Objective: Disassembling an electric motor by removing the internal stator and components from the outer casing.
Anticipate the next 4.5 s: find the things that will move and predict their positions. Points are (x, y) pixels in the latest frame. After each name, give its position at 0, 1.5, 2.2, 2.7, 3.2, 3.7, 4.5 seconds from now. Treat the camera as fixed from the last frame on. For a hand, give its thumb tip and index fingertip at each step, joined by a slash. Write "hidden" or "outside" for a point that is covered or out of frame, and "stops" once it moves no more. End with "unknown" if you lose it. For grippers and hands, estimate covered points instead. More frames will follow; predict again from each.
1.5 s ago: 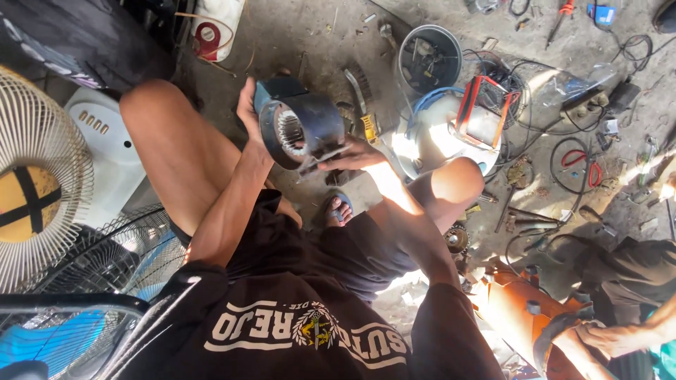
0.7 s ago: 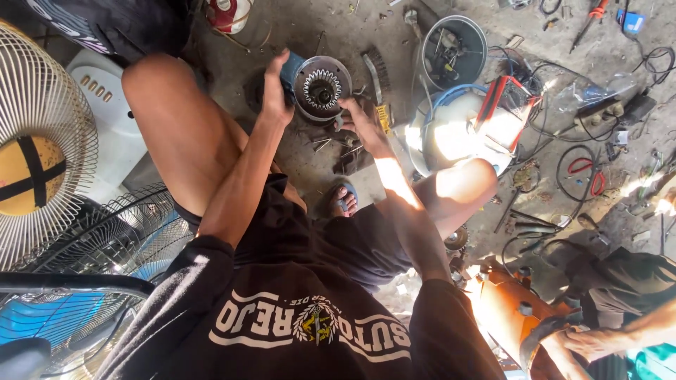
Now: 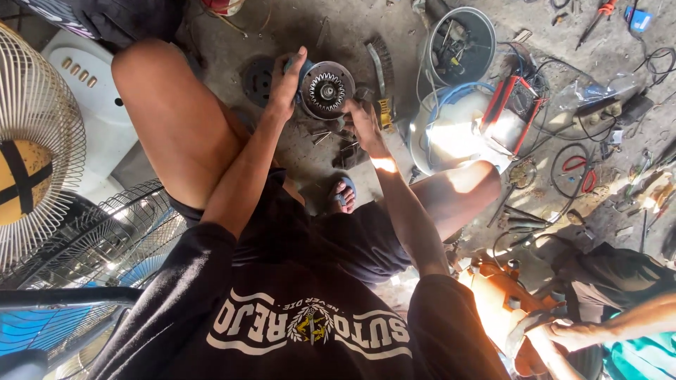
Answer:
left hand: (301, 54)/(299, 58) (300, 61)/(301, 61) (282, 78)/(294, 87) (286, 77)/(297, 82) (291, 71)/(298, 77) (294, 62)/(298, 74) (297, 60)/(301, 68)
right hand: (347, 105)/(344, 109) (355, 117)/(350, 114) (352, 86)/(353, 78) (350, 92)/(348, 87) (352, 93)/(350, 91) (347, 98)/(359, 84) (349, 100)/(353, 88)

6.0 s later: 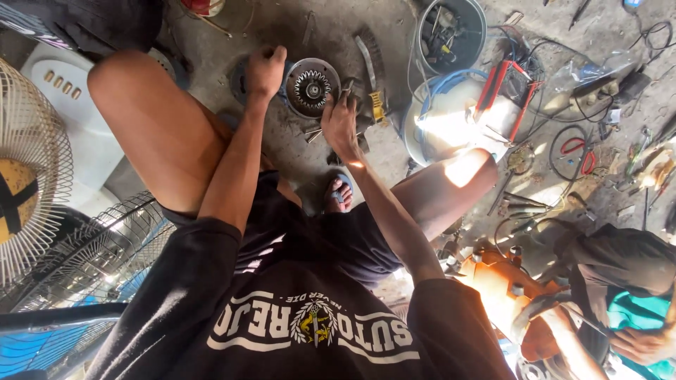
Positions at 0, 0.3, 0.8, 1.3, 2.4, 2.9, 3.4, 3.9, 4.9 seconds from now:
blue motor casing with stator: (311, 87) (309, 85) (314, 91) (314, 91) (412, 112) (371, 132) (382, 132) (385, 134) (367, 125)
left hand: (281, 47)/(280, 54) (281, 51)/(280, 54) (285, 25)/(282, 21) (297, 37)/(290, 39) (302, 112)/(307, 71) (314, 103)/(307, 68) (304, 104)/(312, 74) (304, 100)/(300, 93) (351, 134)/(350, 146)
right hand: (330, 97)/(340, 88) (329, 98)/(332, 91) (345, 67)/(366, 55) (338, 63)/(354, 52) (363, 135)/(387, 102) (353, 143)/(374, 115) (349, 142)/(366, 114) (352, 136)/(367, 109) (354, 131)/(356, 106)

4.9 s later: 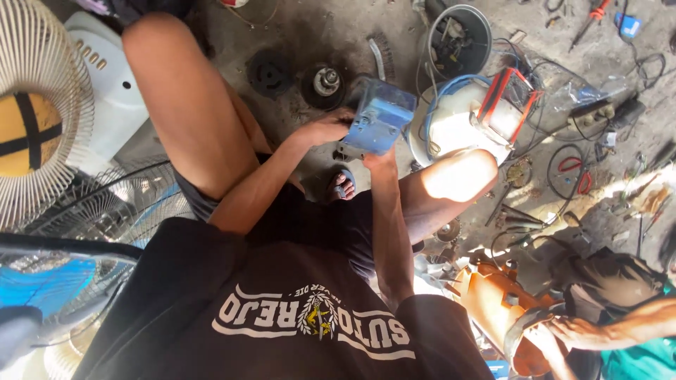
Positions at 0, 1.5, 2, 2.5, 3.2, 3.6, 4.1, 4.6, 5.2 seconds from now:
blue motor casing with stator: (377, 118) (373, 108) (368, 108) (363, 104) (363, 107) (365, 106) (329, 82) (330, 84) (329, 88)
left hand: (362, 126)/(359, 137) (349, 91)/(351, 103) (344, 83)/(354, 102) (335, 78)/(352, 94) (336, 81)/(350, 91) (338, 84)/(347, 95) (293, 65)/(314, 67) (310, 66)/(306, 79) (312, 69)/(305, 78)
right hand: (365, 122)/(368, 100) (393, 111)/(399, 119) (380, 120)/(391, 126) (382, 121)/(393, 131) (394, 116)/(401, 123) (392, 116)/(398, 130) (354, 89)/(365, 91) (352, 88)/(361, 93) (350, 84)/(362, 74)

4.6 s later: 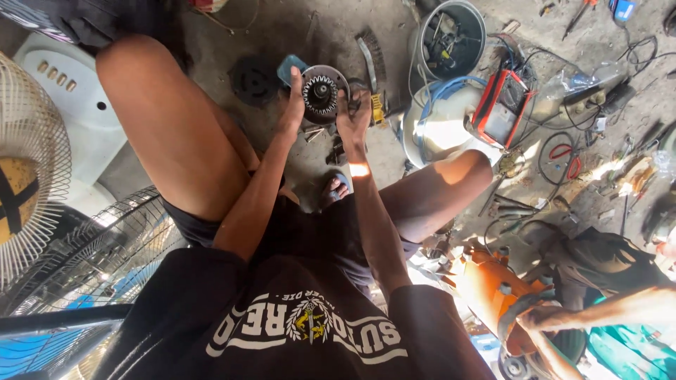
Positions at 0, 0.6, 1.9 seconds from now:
left hand: (295, 75)/(291, 84) (297, 76)/(290, 82) (297, 53)/(294, 57)
right hand: (340, 95)/(350, 100) (338, 91)/(350, 81) (301, 106)/(333, 59)

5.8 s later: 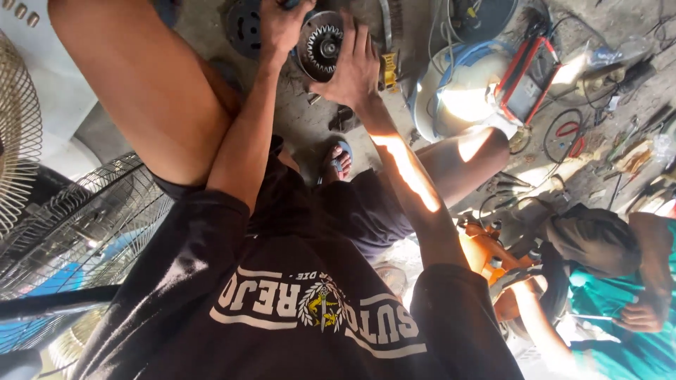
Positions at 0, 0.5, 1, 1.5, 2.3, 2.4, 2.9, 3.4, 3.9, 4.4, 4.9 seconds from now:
blue motor casing with stator: (322, 46) (327, 43) (326, 43) (323, 33) (319, 44) (323, 38) (325, 23) (313, 27) (316, 36) (336, 61) (375, 60)
rotor with shaft and round end plate: (330, 49) (330, 49) (330, 49) (330, 49) (330, 49) (330, 49) (331, 30) (317, 36) (296, 45) (308, 46) (323, 45)
right hand: (312, 69)/(349, 11) (318, 70)/(353, 5) (311, 65)/(353, 6) (306, 57)/outside (304, 68)/(349, 11) (301, 70)/(353, 14) (351, 75)/(284, 2) (317, 71)/(290, 0) (300, 68)/outside (325, 93)/(358, 22) (383, 79)/(402, 32)

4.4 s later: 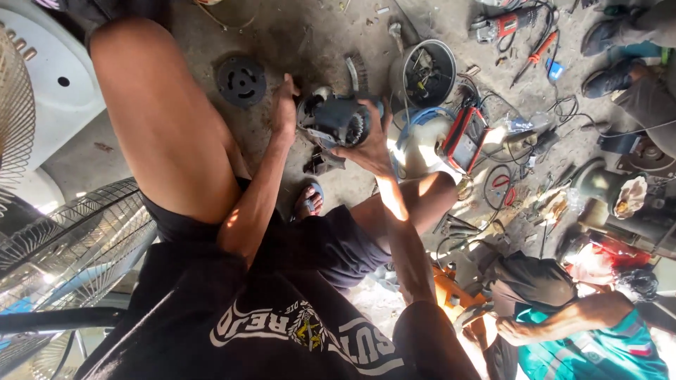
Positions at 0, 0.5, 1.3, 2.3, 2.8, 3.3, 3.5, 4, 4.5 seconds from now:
blue motor casing with stator: (340, 122) (368, 122) (377, 114) (422, 122) (421, 115) (425, 113) (432, 118) (443, 114) (416, 118)
rotor with shaft and round end plate: (314, 110) (333, 111) (342, 104) (294, 111) (275, 110) (316, 117) stops
rusty cast metal pump housing: hidden hidden hidden (330, 107) (330, 107) (327, 104) (339, 111) (376, 75) (348, 26)
left hand: (286, 75)/(299, 90) (307, 84)/(312, 94) (312, 73)/(315, 66) (247, 94)/(255, 88) (226, 106)/(239, 101) (323, 78)/(311, 70) (335, 92)/(317, 92) (332, 61)/(328, 67) (323, 45)/(314, 57)
right hand: (330, 147)/(358, 95) (374, 136)/(389, 102) (388, 123)/(396, 98) (436, 130)/(448, 118) (433, 121)/(449, 111) (437, 121)/(453, 114) (443, 122)/(454, 115) (449, 117)/(467, 114) (410, 118)/(440, 112)

